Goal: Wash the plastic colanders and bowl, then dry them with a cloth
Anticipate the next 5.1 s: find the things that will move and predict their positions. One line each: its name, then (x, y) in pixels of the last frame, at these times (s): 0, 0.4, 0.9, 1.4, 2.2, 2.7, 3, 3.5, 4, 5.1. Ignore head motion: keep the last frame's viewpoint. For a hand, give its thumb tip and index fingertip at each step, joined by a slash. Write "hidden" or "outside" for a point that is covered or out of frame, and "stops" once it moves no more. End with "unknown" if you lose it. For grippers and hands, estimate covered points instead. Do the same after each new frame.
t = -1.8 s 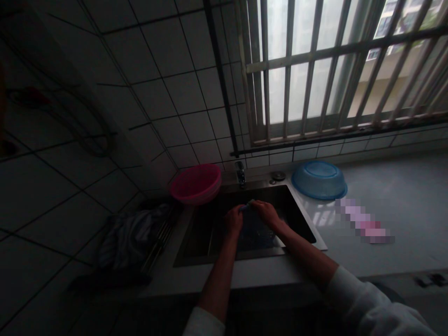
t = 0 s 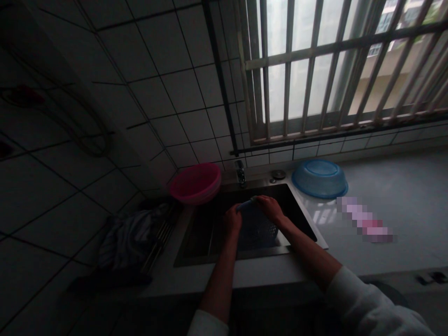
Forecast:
pale blue perforated colander: (255, 225) (253, 221) (255, 222) (255, 225) (254, 221) (255, 221) (253, 219) (251, 216) (256, 223) (253, 219)
left hand: (238, 210)/(241, 204) (234, 208)/(235, 204) (240, 207)/(237, 203) (244, 207)/(244, 202) (236, 204)/(235, 202) (235, 204)/(235, 202) (233, 204)/(233, 201) (230, 203)/(230, 200) (240, 205)/(241, 202) (233, 205)/(233, 202)
right hand: (258, 203)/(253, 201) (264, 200)/(260, 198) (262, 199)/(258, 195) (257, 204)/(251, 201) (264, 199)/(259, 195) (262, 199)/(257, 196) (263, 199)/(259, 195) (267, 196)/(262, 192) (259, 201)/(252, 198) (265, 197)/(260, 195)

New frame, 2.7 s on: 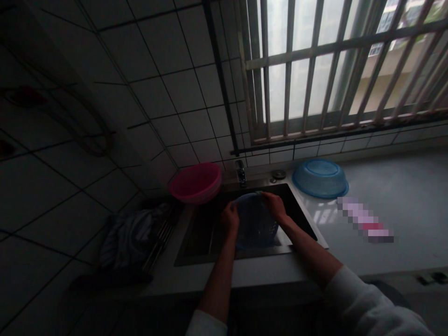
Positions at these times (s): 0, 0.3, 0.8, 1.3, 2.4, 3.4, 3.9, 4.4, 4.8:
left hand: (236, 204)/(235, 202) (233, 203)/(233, 201) (230, 202)/(230, 200) (240, 204)/(241, 201) (233, 204)/(233, 201) (241, 211)/(245, 204) (237, 206)/(238, 202) (232, 205)/(232, 202) (242, 210)/(243, 202)
right hand: (262, 199)/(258, 195) (263, 198)/(259, 195) (267, 196)/(262, 192) (259, 201)/(253, 197) (265, 197)/(260, 195) (255, 206)/(249, 204) (262, 200)/(257, 199) (266, 197)/(262, 194) (258, 204)/(251, 201)

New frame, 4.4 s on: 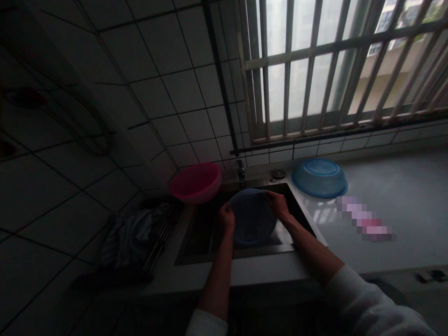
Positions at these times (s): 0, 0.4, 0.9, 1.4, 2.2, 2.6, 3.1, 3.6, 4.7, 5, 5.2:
pale blue perforated colander: (252, 217) (254, 218) (253, 219) (253, 218) (251, 215) (253, 215) (242, 217) (245, 218) (230, 212) (200, 195) (173, 158)
green cloth: hidden (256, 196) (261, 194) hidden hidden (260, 195) (240, 207) (252, 195) (258, 229) (246, 267) (258, 226)
left hand: (232, 204)/(232, 202) (243, 209)/(244, 201) (235, 206)/(237, 201) (234, 206)/(236, 200) (231, 205)/(232, 200) (235, 200)/(240, 206) (236, 203)/(238, 206) (227, 206)/(234, 213) (201, 227)/(208, 239) (186, 227)/(190, 231) (184, 192)/(180, 190)
right hand: (266, 197)/(262, 193) (259, 203)/(251, 201) (263, 199)/(258, 197) (261, 200)/(255, 197) (266, 198)/(263, 197) (260, 200)/(259, 195) (243, 211)/(240, 212) (252, 195)/(248, 199) (255, 219)/(246, 224) (237, 240)/(236, 245) (253, 207)/(249, 222)

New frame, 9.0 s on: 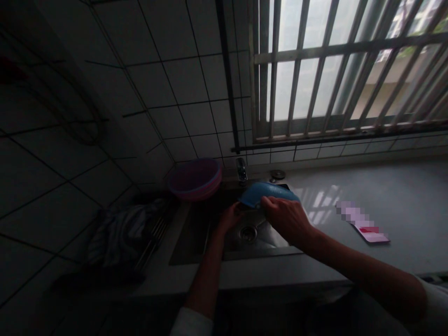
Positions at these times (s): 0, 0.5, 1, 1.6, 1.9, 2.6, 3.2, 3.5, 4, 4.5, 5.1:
translucent blue plastic bowl: (270, 195) (246, 207) (249, 209) (249, 216) (247, 215) (248, 213) (250, 213) (246, 220) stops
right hand: (270, 208)/(265, 208) (263, 199)/(259, 198) (266, 201)/(261, 198) (262, 200)/(259, 199) (257, 202)/(252, 199) (267, 200)/(262, 196) (271, 201)/(267, 195) (261, 203)/(253, 198) (268, 205)/(266, 203) (259, 206)/(254, 200) (260, 203)/(254, 198)

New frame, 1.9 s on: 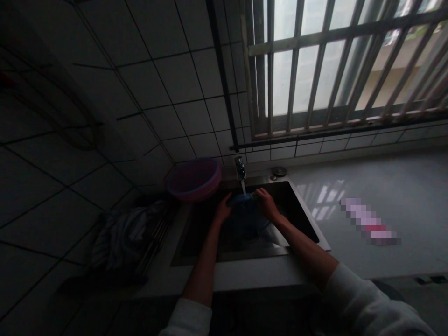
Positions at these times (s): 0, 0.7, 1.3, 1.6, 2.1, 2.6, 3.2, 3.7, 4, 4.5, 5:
translucent blue plastic bowl: (247, 215) (249, 212) (251, 212) (247, 219) (248, 216) (246, 221) (247, 220) (247, 217) (239, 222) stops
green cloth: hidden hidden hidden hidden hidden hidden hidden hidden (257, 196) (241, 206) (253, 183)
left hand: (237, 203)/(234, 193) (238, 210)/(231, 196) (238, 210)/(235, 196) (241, 215)/(236, 195) (233, 208)/(234, 193) (234, 208)/(235, 198) (239, 213)/(237, 198) (234, 206)/(235, 197) (226, 210)/(227, 202) stops
right hand: (257, 201)/(252, 198) (267, 198)/(263, 194) (272, 199)/(268, 193) (261, 201)/(253, 197) (269, 203)/(267, 201) (260, 205)/(255, 198) (260, 202)/(255, 196) (267, 205)/(263, 198) (257, 201)/(253, 195) (241, 205)/(236, 198) (252, 173)/(247, 171)

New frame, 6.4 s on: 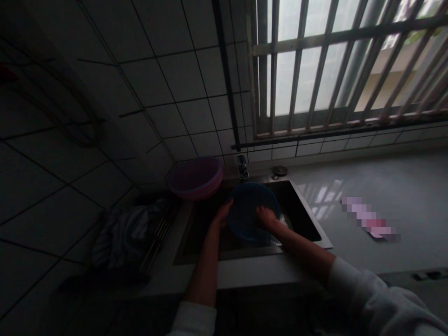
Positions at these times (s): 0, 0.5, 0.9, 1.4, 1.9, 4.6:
translucent blue plastic bowl: (253, 211) (248, 213) (248, 214) (245, 216) (246, 219) (259, 211)
green cloth: (260, 217) (266, 191) (273, 194) (271, 197) (271, 196) (260, 210)
left hand: (234, 199)/(239, 203) (231, 199)/(232, 199) (233, 199)/(232, 199) (233, 199)/(230, 199) (235, 201)/(231, 200) (242, 198)/(243, 199)
right hand: (257, 221)/(257, 215) (270, 187)/(268, 187) (270, 187)/(271, 186) (272, 181)/(275, 193) (274, 179)/(274, 192) (262, 195)/(259, 197)

